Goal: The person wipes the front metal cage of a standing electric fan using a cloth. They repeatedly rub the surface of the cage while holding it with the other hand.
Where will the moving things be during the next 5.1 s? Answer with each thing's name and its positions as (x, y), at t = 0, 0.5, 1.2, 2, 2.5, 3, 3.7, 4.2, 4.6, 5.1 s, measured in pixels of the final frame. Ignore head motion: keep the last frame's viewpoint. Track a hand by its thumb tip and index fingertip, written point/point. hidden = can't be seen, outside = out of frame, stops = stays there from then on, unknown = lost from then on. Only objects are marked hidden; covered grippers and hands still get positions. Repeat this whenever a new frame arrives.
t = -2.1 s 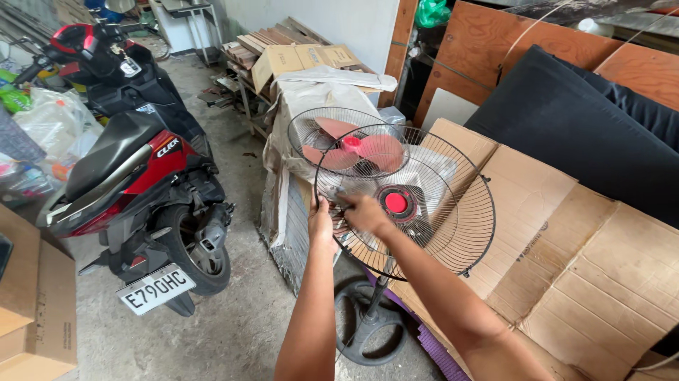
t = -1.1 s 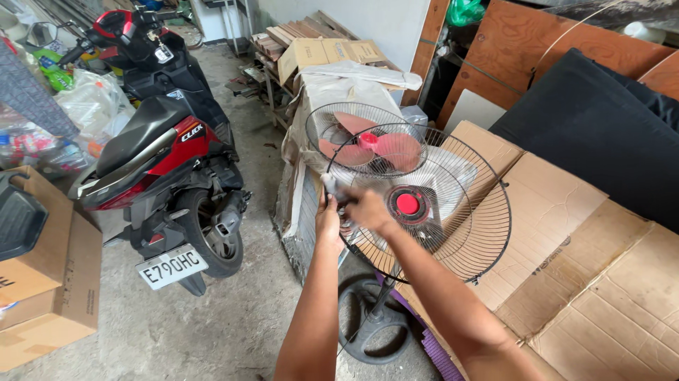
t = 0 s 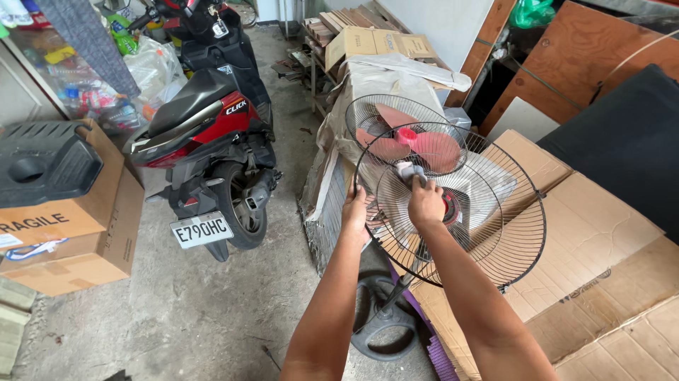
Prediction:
small gray cloth: (412, 173) (423, 171) (373, 195) (392, 187) (414, 171) (412, 187) (387, 196) (422, 185) (404, 192) (408, 203)
left hand: (359, 187)/(361, 182) (359, 187)/(356, 179) (362, 181)/(361, 171) (357, 184)/(357, 175) (359, 186)/(357, 177) (357, 187)/(358, 182) (360, 182)/(358, 173) (354, 195)/(370, 195) (368, 188)/(360, 176) (369, 183)/(365, 175)
right hand: (410, 197)/(406, 178) (419, 196)/(427, 178) (381, 203)/(376, 189) (398, 209)/(396, 192) (418, 197)/(421, 191) (412, 204)/(404, 195) (395, 209)/(395, 205) (410, 203)/(417, 188) (404, 203)/(400, 192) (399, 207)/(405, 207)

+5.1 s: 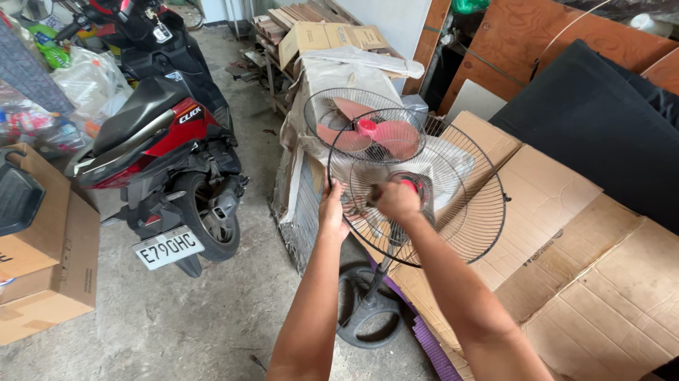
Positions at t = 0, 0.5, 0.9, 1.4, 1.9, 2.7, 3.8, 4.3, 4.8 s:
small gray cloth: (375, 195) (363, 182) (377, 186) (357, 192) (349, 206) (353, 208) (385, 182) (351, 177) (353, 172)
left hand: (334, 180)/(329, 171) (344, 181)/(340, 174) (350, 189)/(333, 164) (345, 184)/(329, 168) (338, 180)/(332, 172) (336, 183)/(342, 181) (336, 177)/(338, 173) (335, 175)/(340, 171) (337, 171)/(343, 168)
right hand: (367, 200)/(373, 199) (364, 189)/(362, 181) (374, 192)/(370, 182) (366, 192)/(358, 189) (358, 204)/(353, 197) (363, 213)/(354, 202) (389, 200)/(383, 187) (361, 184)/(353, 169) (358, 178)/(355, 166)

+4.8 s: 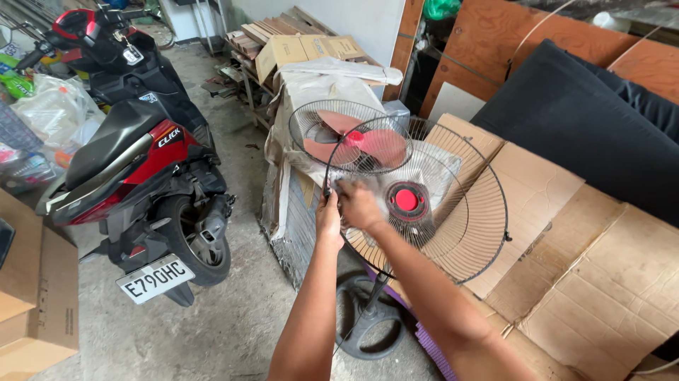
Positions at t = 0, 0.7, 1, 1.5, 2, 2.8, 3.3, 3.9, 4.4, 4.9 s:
small gray cloth: (349, 187) (358, 179) (371, 179) (374, 193) (348, 215) (366, 219) (351, 224) (345, 226) (370, 210) (378, 203)
left hand: (332, 189)/(337, 184) (334, 184)/(336, 181) (334, 182)/(339, 182) (330, 191)/(335, 190) (331, 202)/(330, 197) (328, 206)/(331, 204) (328, 202)/(331, 197) (334, 211)/(331, 201) (329, 203)/(329, 198) (328, 203)/(328, 200)
right hand: (354, 193)/(350, 181) (368, 192)/(360, 178) (364, 191)/(363, 182) (374, 205)/(369, 195) (365, 218)/(356, 206) (378, 225)/(362, 217) (372, 228)/(361, 218) (356, 227)/(344, 214) (375, 221)/(363, 214) (385, 216)/(371, 214)

